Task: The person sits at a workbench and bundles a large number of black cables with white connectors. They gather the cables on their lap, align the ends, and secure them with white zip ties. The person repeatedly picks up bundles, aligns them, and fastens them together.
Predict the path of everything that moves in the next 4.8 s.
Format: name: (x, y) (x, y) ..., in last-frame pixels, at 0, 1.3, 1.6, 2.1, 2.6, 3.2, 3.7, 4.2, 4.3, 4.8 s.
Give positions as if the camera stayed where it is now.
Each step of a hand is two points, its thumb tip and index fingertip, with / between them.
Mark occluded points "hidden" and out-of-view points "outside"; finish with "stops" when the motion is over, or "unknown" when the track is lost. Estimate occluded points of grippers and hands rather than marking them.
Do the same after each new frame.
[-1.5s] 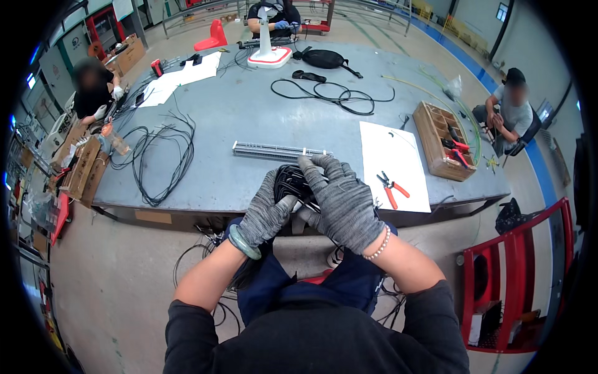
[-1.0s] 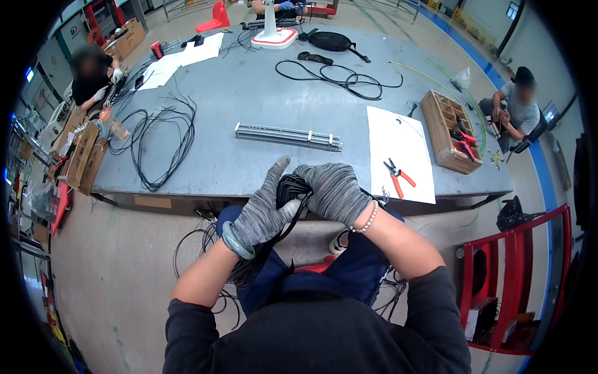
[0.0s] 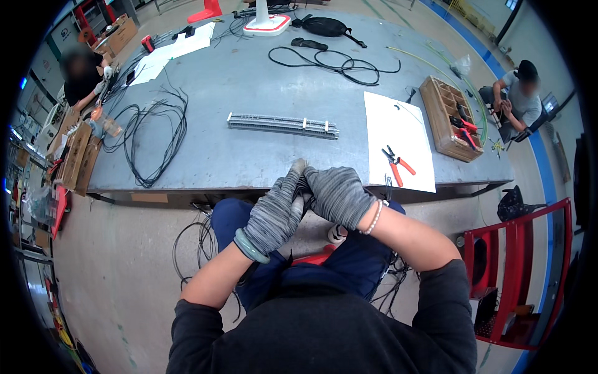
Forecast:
bundle of black cables with white markers: (305, 193) (303, 210) (310, 191) (309, 187) (311, 200) (316, 194) (313, 186) (340, 195) (345, 204) (308, 194)
left hand: (300, 199)/(298, 159) (310, 211)/(315, 191) (300, 198)/(303, 200) (308, 198)/(305, 195) (306, 189)/(315, 204) (311, 183)/(314, 202) (306, 184)/(304, 188) (321, 187)/(320, 201) (325, 194)/(321, 205) (317, 200)/(312, 198)
right hand: (309, 198)/(316, 179) (322, 213)/(304, 188) (336, 210)/(334, 194) (326, 200)/(329, 185) (324, 201)/(301, 174) (314, 201)/(310, 185) (331, 204)/(332, 186) (400, 232)/(407, 220) (388, 247)/(393, 234) (317, 208)/(320, 190)

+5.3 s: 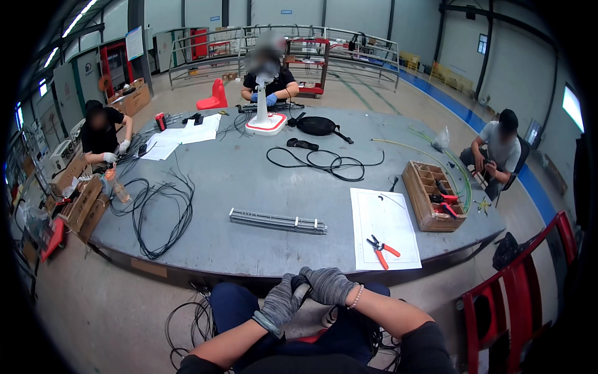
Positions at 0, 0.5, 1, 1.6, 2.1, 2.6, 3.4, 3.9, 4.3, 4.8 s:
left hand: (307, 286)/(296, 277) (301, 285)/(293, 269) (293, 297)/(288, 286) (298, 296)/(297, 285) (298, 289)/(300, 292) (299, 287)/(294, 272) (303, 288)/(306, 281) (303, 287)/(305, 282) (308, 293)/(306, 283) (306, 294)/(305, 282)
right hand: (309, 290)/(310, 277) (304, 289)/(306, 274) (299, 289)/(304, 275) (304, 284)/(306, 275) (305, 287)/(306, 277) (306, 286)/(304, 277) (309, 295)/(308, 282) (305, 295)/(302, 284) (309, 298)/(312, 295) (308, 298)/(313, 289)

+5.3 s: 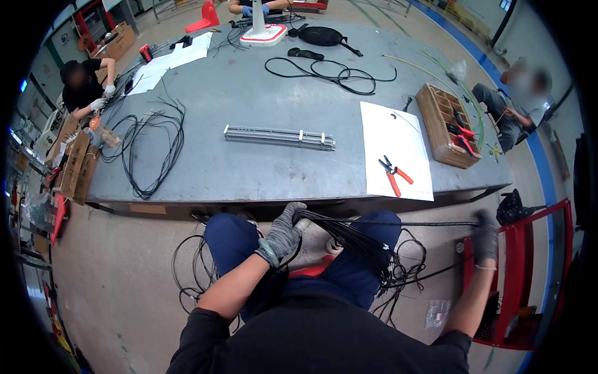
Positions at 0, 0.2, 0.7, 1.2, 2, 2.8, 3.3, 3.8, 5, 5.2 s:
bundle of black cables with white markers: (335, 227) (336, 229) (340, 231) (341, 230) (319, 220) (320, 225) (324, 224) (323, 223) (324, 226) (338, 232)
left hand: (305, 221)/(302, 208) (304, 222)/(302, 208) (304, 221)/(302, 209) (309, 222)/(307, 209) (316, 223)/(314, 210) (319, 225)/(319, 212) (318, 229)/(322, 212) (318, 228)/(322, 212) (307, 226)/(309, 212) (304, 224)/(304, 207)
right hand: (474, 223)/(476, 215) (537, 266)/(539, 267) (546, 240)/(548, 235) (463, 235)/(467, 217) (328, 228)/(334, 226) (316, 227)/(324, 221) (325, 232)/(328, 235) (325, 230)/(329, 232) (346, 237)/(345, 234) (393, 225)/(393, 226)

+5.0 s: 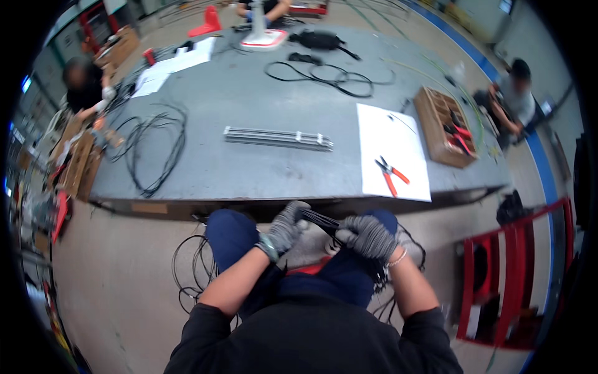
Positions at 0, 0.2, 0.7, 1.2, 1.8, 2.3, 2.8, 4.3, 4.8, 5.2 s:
bundle of black cables with white markers: (322, 222) (336, 228) (332, 230) (333, 231) (334, 232) (340, 232) (339, 235) (337, 240) stops
left hand: (306, 223)/(308, 209) (303, 220)/(303, 204) (299, 216)/(299, 202) (296, 214)/(297, 203) (295, 214)/(295, 202) (295, 213)/(296, 202) (295, 213)/(296, 202) (282, 210)/(280, 200) stops
right hand: (343, 233)/(343, 230) (389, 222)/(390, 223) (398, 302)/(391, 302) (388, 285)/(390, 286) (384, 255)/(384, 249) (395, 253)/(397, 248) (392, 257)/(391, 261) (383, 275)/(384, 272) (389, 270)/(391, 266) (393, 264)/(392, 263)

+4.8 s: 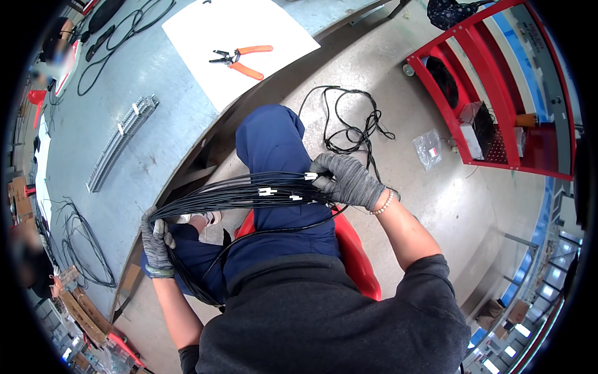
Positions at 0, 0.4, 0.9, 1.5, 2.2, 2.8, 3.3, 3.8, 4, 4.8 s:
bundle of black cables with white markers: (232, 193) (228, 196) (226, 198) (229, 196) (220, 200) (228, 239) (229, 245) (226, 248) (224, 253) (256, 233)
left hand: (160, 219)/(155, 208) (160, 220)/(156, 208) (160, 220)/(156, 209) (161, 219)/(158, 207) (165, 217)/(160, 205) (196, 264)/(188, 250) (202, 264)/(193, 252) (187, 255)/(167, 236) (197, 218)/(187, 194) (251, 195)/(249, 172)
right hand: (316, 181)/(316, 173) (315, 171)/(315, 167) (315, 162)/(316, 165) (315, 167)/(315, 162) (299, 125)/(293, 125) (277, 143)/(272, 133) (260, 154)/(254, 145) (264, 164)/(260, 154) (251, 174)/(243, 163) (322, 172)/(323, 168)

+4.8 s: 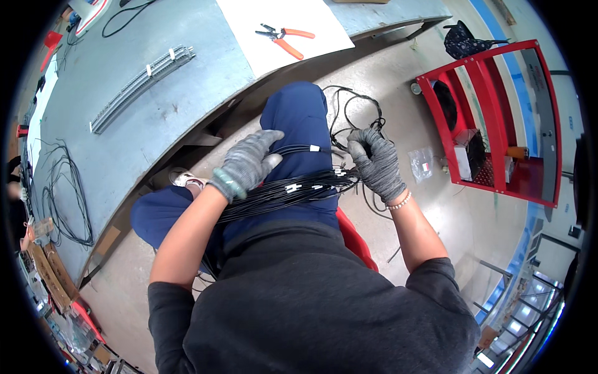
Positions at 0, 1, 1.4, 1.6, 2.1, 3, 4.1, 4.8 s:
bundle of black cables with white markers: (276, 194) (292, 190) (296, 189) (295, 187) (294, 186) (296, 183) stops
left hand: (278, 157)/(279, 134) (284, 177)/(283, 170) (287, 180)/(284, 170) (286, 179)/(282, 169) (283, 170)/(282, 166) (285, 172)/(284, 163) (286, 171)/(284, 163) (289, 180)/(287, 163)
right hand: (351, 144)/(352, 142) (341, 186)/(336, 168) (337, 178)/(335, 171) (339, 169)/(340, 164) (343, 163)/(345, 157) (342, 190)/(342, 186) (325, 172)/(324, 177) (334, 164)/(334, 157)

